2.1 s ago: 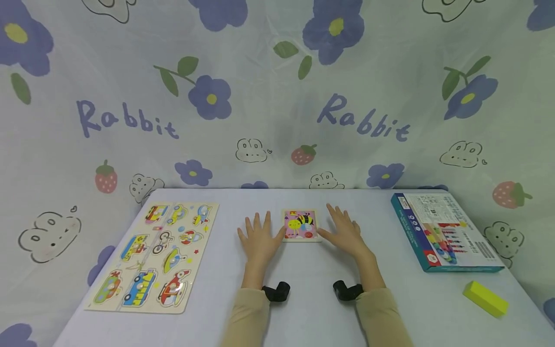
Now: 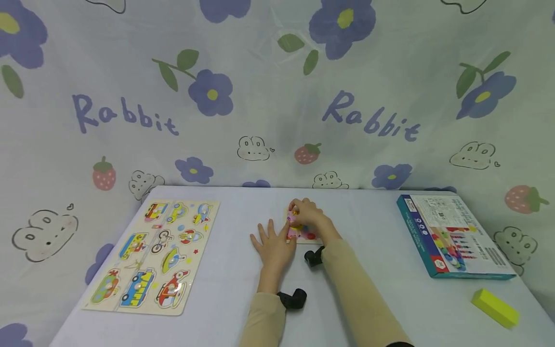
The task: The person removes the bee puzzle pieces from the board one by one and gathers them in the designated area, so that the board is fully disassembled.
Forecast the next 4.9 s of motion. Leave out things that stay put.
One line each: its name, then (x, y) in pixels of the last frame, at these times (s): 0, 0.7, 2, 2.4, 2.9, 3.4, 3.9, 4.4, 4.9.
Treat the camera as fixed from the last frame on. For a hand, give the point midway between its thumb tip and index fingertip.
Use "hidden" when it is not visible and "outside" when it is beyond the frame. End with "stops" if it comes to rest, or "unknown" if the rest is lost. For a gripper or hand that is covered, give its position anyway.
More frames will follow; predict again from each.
pink corner puzzle piece with small flower: (293, 215) (296, 212) (333, 215) stops
right hand: (285, 220) (289, 214) (333, 215) (333, 215) (319, 213) (297, 219) (292, 220) (291, 218) (297, 213)

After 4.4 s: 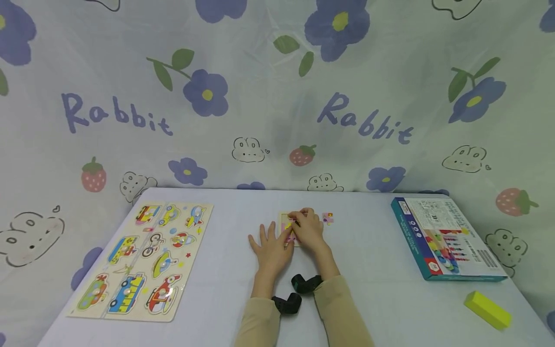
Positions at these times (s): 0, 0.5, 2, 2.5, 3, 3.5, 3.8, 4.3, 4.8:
pink edge puzzle piece with bee's back: (298, 218) (298, 217) (304, 212) (317, 209) (340, 213) (341, 218) stops
right hand: (285, 221) (292, 215) (304, 210) (320, 207) (343, 211) (345, 215) (346, 214) (337, 209) (311, 212)

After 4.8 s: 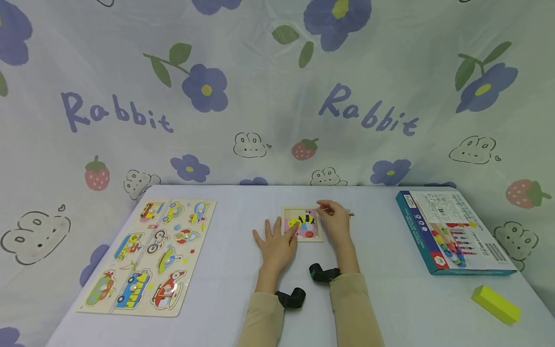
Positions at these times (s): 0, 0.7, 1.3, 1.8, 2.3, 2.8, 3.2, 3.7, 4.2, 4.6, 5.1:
pink corner puzzle piece with bee tail: (311, 214) (311, 214) (310, 217) (310, 218) (311, 214) (312, 204) (332, 201) (360, 211) (358, 214) (359, 215) hidden
right hand: (314, 207) (300, 219) (300, 220) (301, 219) (301, 217) (312, 203) (333, 201) (362, 210) (362, 214) (363, 213) (333, 204)

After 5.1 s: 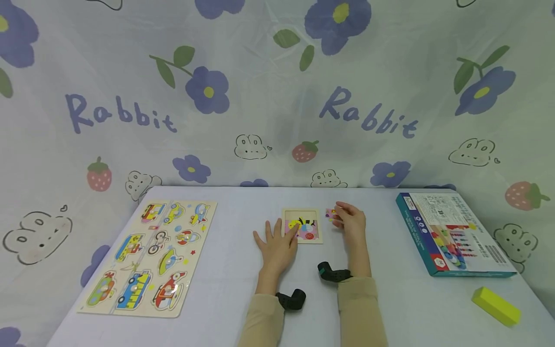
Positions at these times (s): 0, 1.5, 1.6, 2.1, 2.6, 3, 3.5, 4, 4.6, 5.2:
puzzle piece with yellow bee face: (292, 225) (293, 225) (293, 225) (293, 223) (297, 216) (315, 213) (332, 222) (332, 223) hidden hidden
right hand: (333, 206) (285, 227) (285, 227) (287, 225) (294, 216) (314, 214) (332, 220) (332, 223) (322, 214) (302, 218)

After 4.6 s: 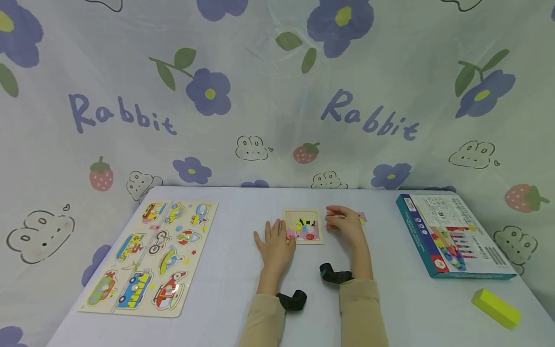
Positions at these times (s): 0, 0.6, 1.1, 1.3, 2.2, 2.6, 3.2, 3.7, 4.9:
puzzle piece with striped bee body: (303, 227) (303, 227) (302, 226) (302, 226) (307, 222) (330, 221) (344, 224) stops
right hand: (323, 215) (303, 219) (295, 227) (294, 227) (303, 218) (329, 214) (345, 222) (345, 221) (309, 222)

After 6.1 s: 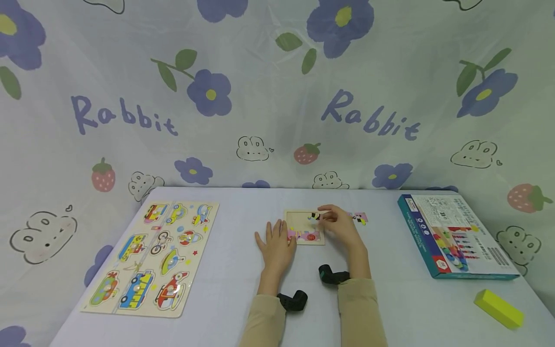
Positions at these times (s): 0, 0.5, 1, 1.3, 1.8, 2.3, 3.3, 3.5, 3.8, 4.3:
puzzle piece with black and white patch: (317, 217) (349, 216) (362, 224) stops
right hand: (315, 217) (350, 215) (368, 225) (366, 226) (360, 220) (329, 212) (288, 234) stops

